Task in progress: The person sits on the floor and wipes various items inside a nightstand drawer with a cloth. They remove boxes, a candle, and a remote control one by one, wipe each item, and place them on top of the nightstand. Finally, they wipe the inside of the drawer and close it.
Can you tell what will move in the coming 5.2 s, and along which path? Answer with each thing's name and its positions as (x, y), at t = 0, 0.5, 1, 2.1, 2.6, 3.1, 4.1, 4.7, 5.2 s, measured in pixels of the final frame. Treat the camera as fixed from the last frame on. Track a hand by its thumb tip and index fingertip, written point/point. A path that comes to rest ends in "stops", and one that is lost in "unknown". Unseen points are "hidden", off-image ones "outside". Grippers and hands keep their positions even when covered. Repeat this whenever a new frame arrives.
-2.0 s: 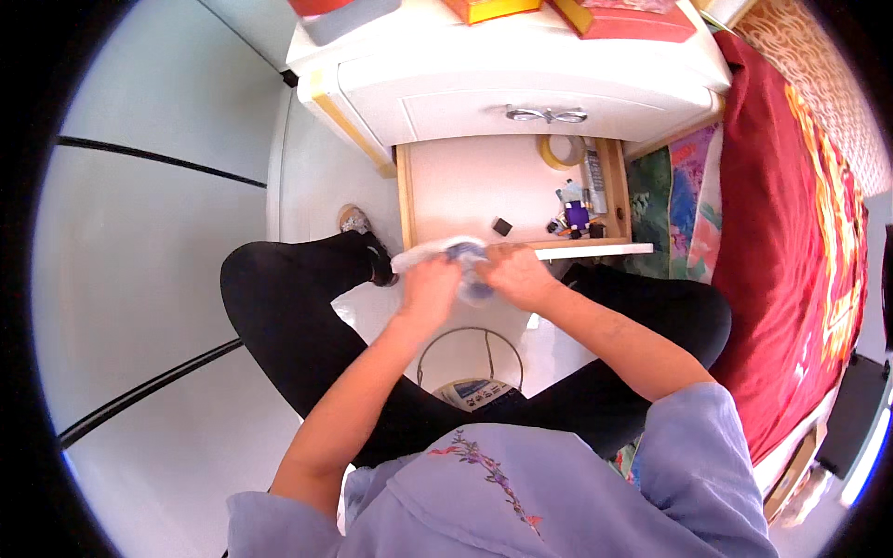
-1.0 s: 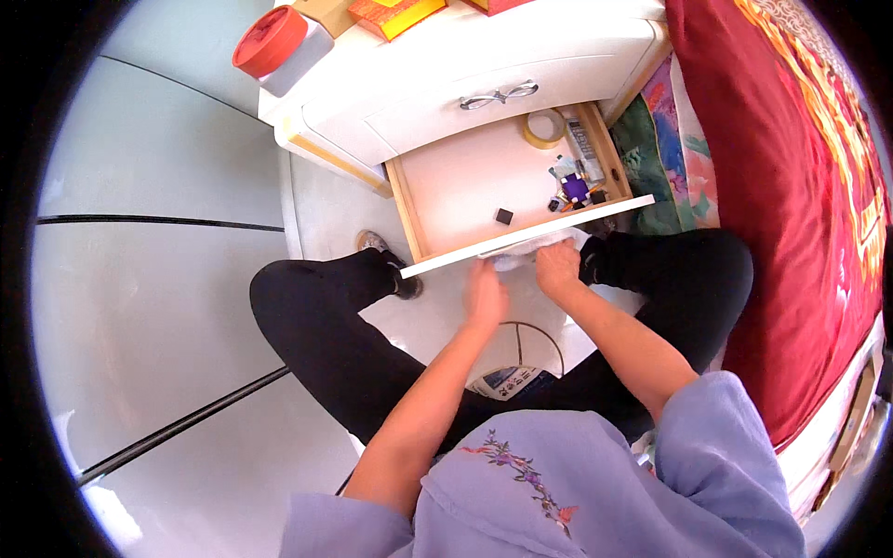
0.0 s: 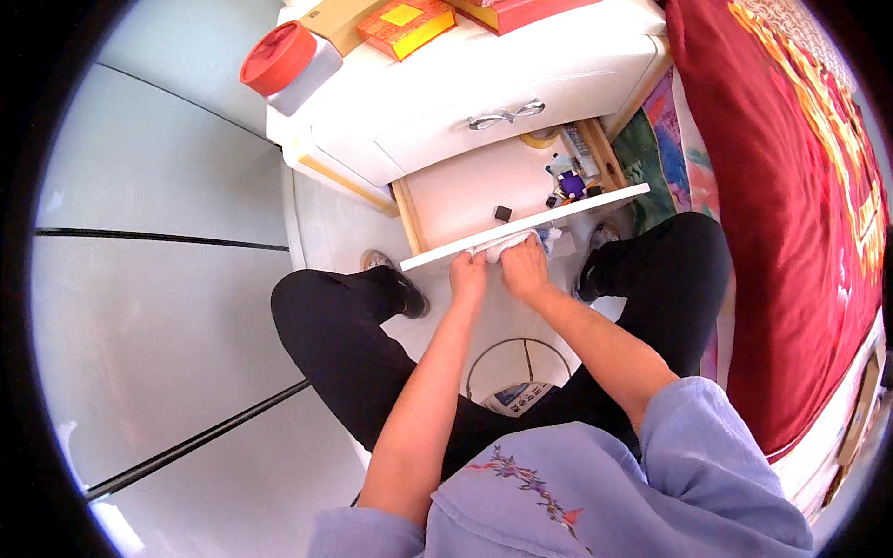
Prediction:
white and blue cloth: (516, 244) (491, 235) (456, 254) (494, 226) (602, 190) (560, 216) (530, 228) (523, 216) (597, 162)
left hand: (481, 254)/(485, 256) (466, 248)/(467, 252) (432, 254)/(437, 250) (472, 227)/(472, 224) (585, 193)/(586, 188) (569, 232)/(562, 211) (505, 232)/(501, 230) (488, 216)/(484, 214) (571, 180)/(568, 178)
right hand: (512, 266)/(513, 261) (496, 257)/(497, 252) (455, 269)/(456, 257) (498, 228)/(500, 230) (607, 188)/(612, 184) (567, 218)/(559, 217) (544, 231)/(545, 223) (544, 205)/(541, 199) (609, 161)/(624, 161)

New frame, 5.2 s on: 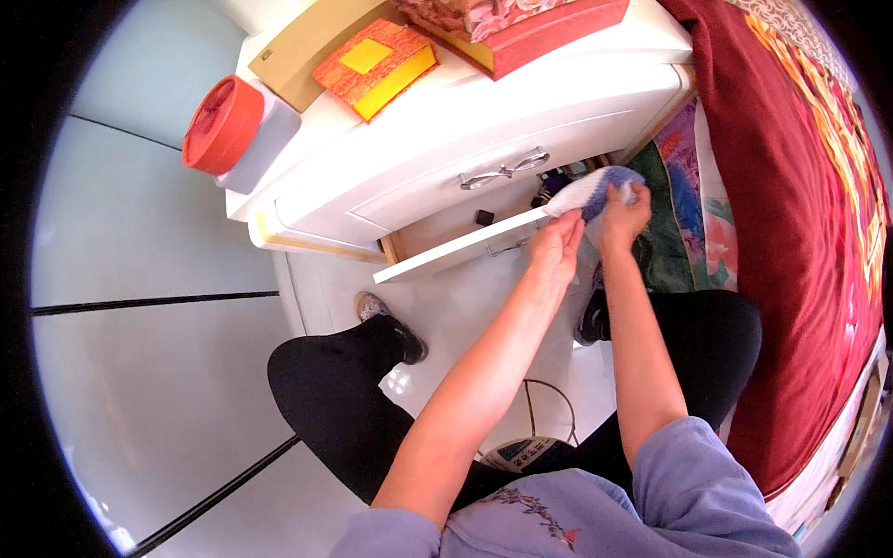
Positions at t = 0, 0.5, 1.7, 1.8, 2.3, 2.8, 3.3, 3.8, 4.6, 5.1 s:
white and blue cloth: (597, 190) (608, 191) (602, 191) (590, 176) (539, 214) (466, 226) (419, 229) (443, 234) (542, 209) (548, 190)
white wooden drawer: (504, 216) (504, 216) (499, 206) (487, 203) stops
left hand: (570, 213)/(566, 208) (587, 193)/(579, 199) (576, 184)/(578, 182) (563, 175)/(568, 179) (554, 218)/(559, 227) (468, 244)/(456, 229) (408, 243)/(395, 246) (413, 245)/(409, 242) (521, 231)/(514, 217) (525, 210)/(517, 198)
right hand: (610, 186)/(626, 185) (631, 183)/(635, 190) (605, 178)/(598, 175) (600, 168)/(588, 167) (554, 204)/(545, 206) (471, 223)/(468, 219) (417, 235)/(411, 235) (444, 227)/(443, 225) (563, 194)/(567, 186) (568, 172)/(572, 166)

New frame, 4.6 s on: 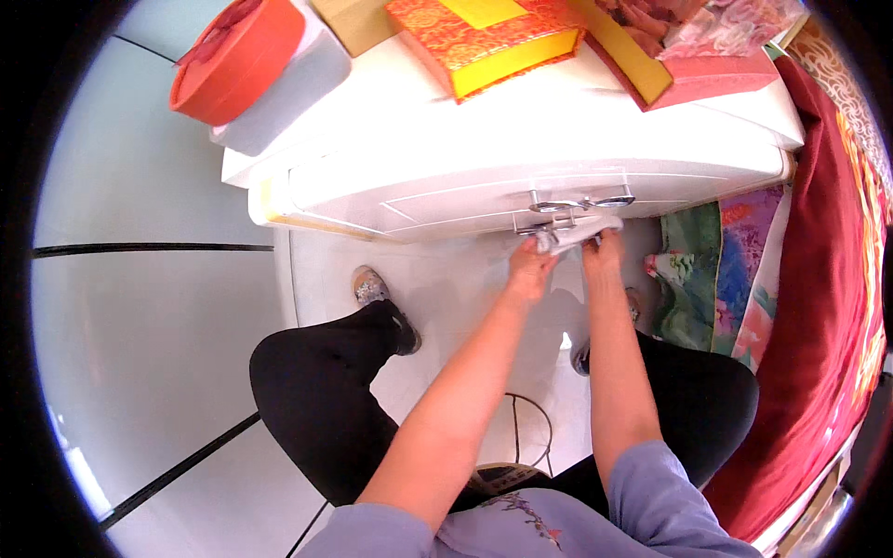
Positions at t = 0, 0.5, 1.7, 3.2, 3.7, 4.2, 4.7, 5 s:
white and blue cloth: (575, 233) (593, 219) (461, 238) (513, 221) (622, 214) (505, 241) (455, 228) (569, 198)
left hand: (550, 251)/(544, 234) (564, 234)/(558, 219) (454, 244)/(441, 223) (487, 234)/(476, 215) (602, 225)/(590, 200) (506, 259)/(497, 236) (446, 237)/(434, 223) (547, 216)/(539, 191)
right hand: (600, 223)/(606, 215) (619, 206)/(623, 201) (468, 232)/(471, 216) (529, 227)/(529, 224) (630, 203)/(645, 200) (517, 241)/(518, 224) (473, 224)/(472, 217) (589, 191)/(592, 186)

